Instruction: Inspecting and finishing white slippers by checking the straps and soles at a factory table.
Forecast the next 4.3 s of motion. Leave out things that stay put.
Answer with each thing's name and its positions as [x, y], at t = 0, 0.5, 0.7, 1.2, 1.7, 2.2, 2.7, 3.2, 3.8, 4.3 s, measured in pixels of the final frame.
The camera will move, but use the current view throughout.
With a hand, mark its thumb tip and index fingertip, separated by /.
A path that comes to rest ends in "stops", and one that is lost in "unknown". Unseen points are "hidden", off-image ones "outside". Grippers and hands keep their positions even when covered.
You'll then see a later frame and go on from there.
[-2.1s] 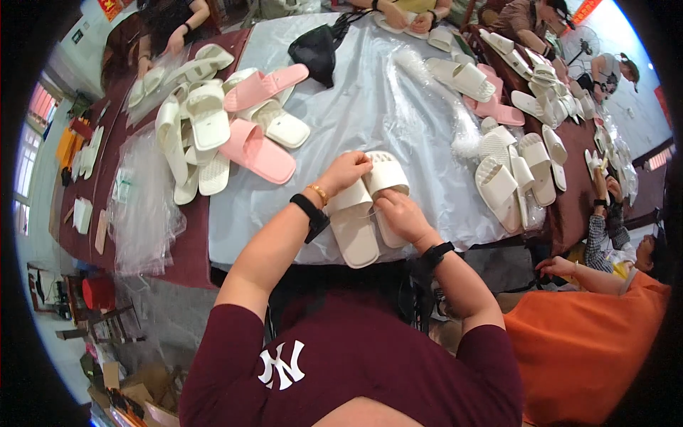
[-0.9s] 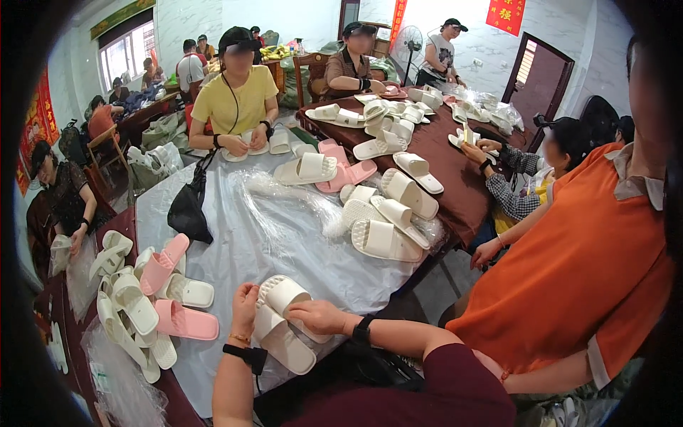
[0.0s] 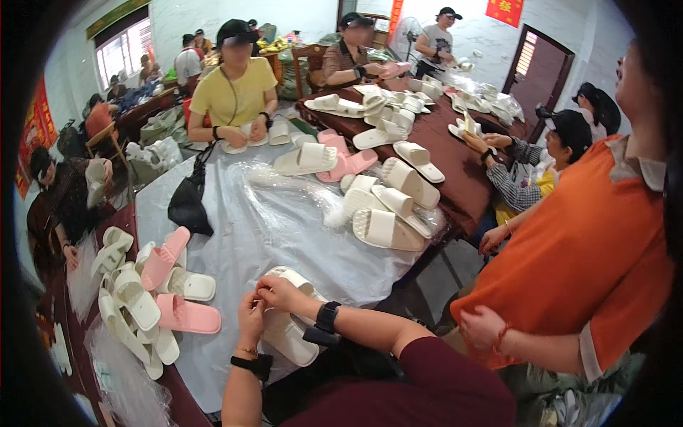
white slipper: [288, 334] [288, 334] [288, 334] [288, 334] [288, 334] [288, 334] [288, 334] [288, 334] [286, 327] [265, 321]
white slipper: [301, 290] [301, 290] [301, 290] [301, 290] [301, 290] [301, 290] [301, 290] [301, 290] [304, 294] [294, 307]
left hand: [265, 298]/[266, 298] [261, 293]/[262, 291] [256, 291]/[257, 287] [256, 296]/[258, 292] [258, 295]/[260, 292] [263, 294]/[262, 294] [263, 295]/[262, 293] [264, 302]/[260, 300] [261, 310]/[259, 312] [297, 321]/[283, 327]
right hand: [261, 291]/[259, 289] [266, 284]/[263, 283] [267, 284]/[266, 282] [265, 294]/[263, 291] [266, 292]/[265, 291] [269, 293]/[268, 291] [268, 290]/[267, 287] [269, 299]/[268, 296] [296, 271]/[295, 262] [311, 285]/[308, 288]

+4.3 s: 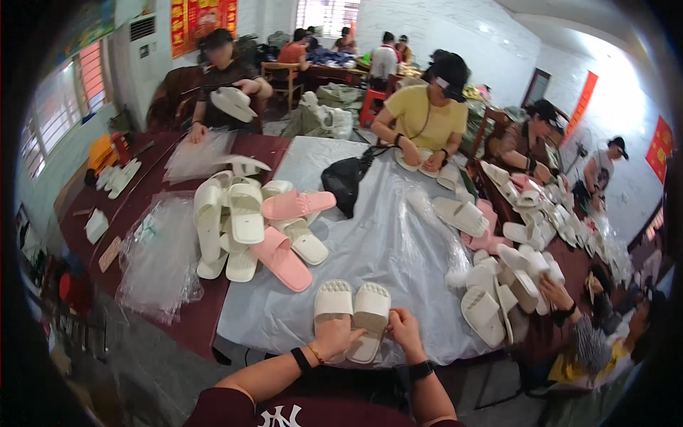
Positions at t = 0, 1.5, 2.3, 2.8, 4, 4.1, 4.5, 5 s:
white slipper: [333, 312] [214, 190] [226, 207] hidden hidden hidden hidden hidden
white slipper: [369, 318] [242, 212] [241, 238] stops
white slipper: [482, 314] [472, 301] [474, 301] [449, 301] [333, 314] stops
white slipper: [506, 303] [499, 293] [496, 288] [482, 287] [369, 317] stops
left hand: [362, 330]/[345, 326] [226, 212]/[221, 201] [301, 313]/[302, 303] [260, 295]/[261, 286] [317, 309]/[319, 291] [317, 310]/[320, 291] [317, 313]/[318, 297] [312, 318]/[311, 305]
right hand: [393, 311]/[388, 311] [494, 308]/[505, 297] [491, 303]/[491, 295] [473, 306]/[473, 300] [388, 310]/[387, 299] [388, 312]/[387, 301] [413, 290]/[412, 284] [445, 284]/[449, 285]

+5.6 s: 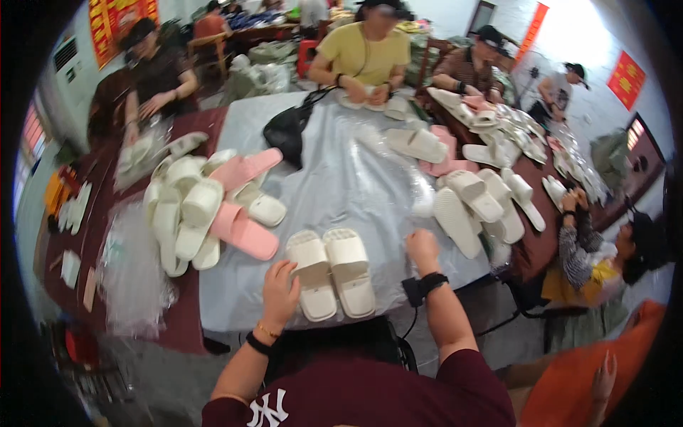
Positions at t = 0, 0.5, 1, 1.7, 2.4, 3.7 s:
thin plastic loop tie: hidden [361, 308] [338, 304] [320, 288] [304, 259] [336, 265]
left hand: [296, 280]/[295, 266] [359, 309]/[365, 302] [328, 305]/[330, 305] [292, 274]/[291, 267] [293, 239]/[289, 238] [318, 220]/[320, 216]
right hand: [411, 237]/[414, 239] [364, 311]/[366, 310] [349, 306]/[346, 299] [347, 301]/[349, 306] [316, 265]/[313, 275] [350, 300]/[347, 296]

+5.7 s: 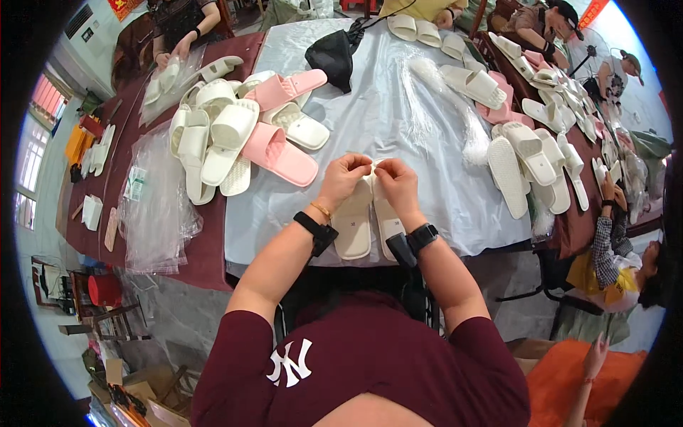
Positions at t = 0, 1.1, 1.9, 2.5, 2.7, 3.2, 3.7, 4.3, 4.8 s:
white slipper: [352, 217] [352, 217] [352, 217] [352, 217] [352, 217] [352, 217] [352, 217] [341, 200] [301, 182]
white slipper: [391, 213] [391, 213] [391, 213] [391, 213] [391, 213] [391, 213] [391, 213] [384, 209] [343, 179]
thin plastic loop tie: [374, 167] [372, 166] [362, 169] [361, 172] [362, 174] [358, 171] [372, 170] hidden hidden
left hand: [368, 168]/[369, 163] [366, 166]/[370, 164] [355, 166]/[360, 168] [356, 166]/[359, 166] [358, 168]/[360, 167] [354, 171]/[354, 171] [368, 176]/[364, 176] [372, 215]/[357, 210] [319, 180]/[315, 176]
right hand: [379, 169]/[380, 168] [377, 171]/[377, 169] [371, 172]/[369, 169] [369, 171]/[369, 169] [370, 172]/[369, 170] [367, 171]/[366, 167] [372, 183]/[373, 175] [409, 195]/[410, 193] [433, 202]/[427, 206]

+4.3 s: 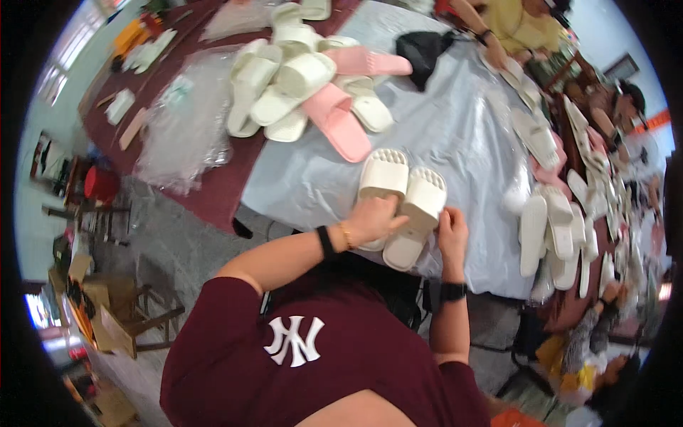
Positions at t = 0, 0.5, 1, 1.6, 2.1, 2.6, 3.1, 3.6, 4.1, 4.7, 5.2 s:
white slipper: [380, 190] [355, 157] [251, 94] stops
white slipper: [416, 217] [399, 172] [304, 92] stops
white slipper: hidden hidden [556, 205] [556, 205] [565, 221] [403, 180] [371, 212] [369, 198] [381, 200] [387, 202] [388, 198]
white slipper: [560, 221] [560, 221] [560, 221] [559, 227] [602, 246] [468, 187] [423, 201] [424, 207] [431, 214] stops
left hand: [404, 217]/[391, 206] [375, 163]/[373, 158] [338, 67]/[344, 68] [346, 139]/[358, 148] [406, 213]/[412, 209] [398, 196]/[398, 170] [363, 204]/[359, 175] [355, 190]/[362, 164] [366, 192]/[378, 170] [374, 195]/[383, 181] [415, 271]/[428, 266]
right hand: [443, 213]/[443, 211] [461, 229]/[455, 231] [428, 214]/[425, 211] [559, 243]/[551, 245] [585, 283]/[585, 271] [498, 247]/[488, 226] [435, 244]/[444, 247] [442, 206]/[446, 205] [478, 218]/[479, 218] [486, 206]/[484, 211] [421, 293]/[420, 293]

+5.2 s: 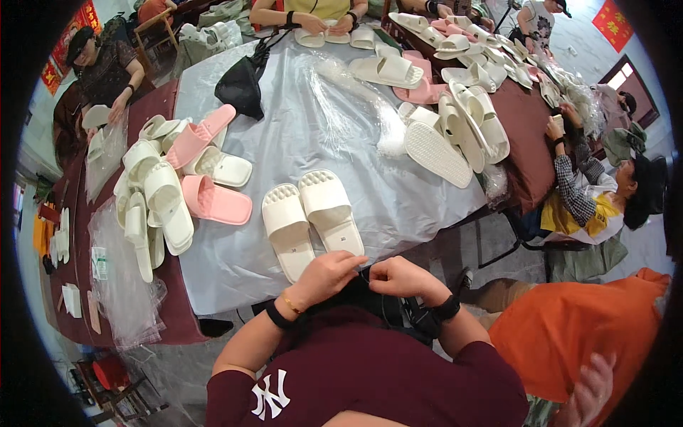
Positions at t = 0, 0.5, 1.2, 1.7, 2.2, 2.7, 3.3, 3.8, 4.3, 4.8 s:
thin plastic loop tie: [366, 266] [334, 265] [306, 249] [286, 233] [290, 212] [296, 197] [315, 202] [317, 191] [305, 179] [302, 180]
left hand: [352, 270]/[359, 258] [327, 271]/[330, 271] [254, 230]/[259, 223] [259, 223]/[260, 219] [280, 193]/[275, 200] [261, 166]/[260, 173] [311, 176]/[310, 179] [308, 171]/[310, 175] [299, 180]/[302, 180] [296, 183]/[300, 184]
right hand: [374, 282]/[376, 280] [347, 261]/[342, 254] [345, 257]/[348, 258] [312, 245]/[315, 252] [296, 230]/[302, 235] [353, 226]/[352, 225] [323, 237]/[322, 234] [334, 222]/[329, 210] [309, 182]/[306, 175] [310, 181]/[308, 180]

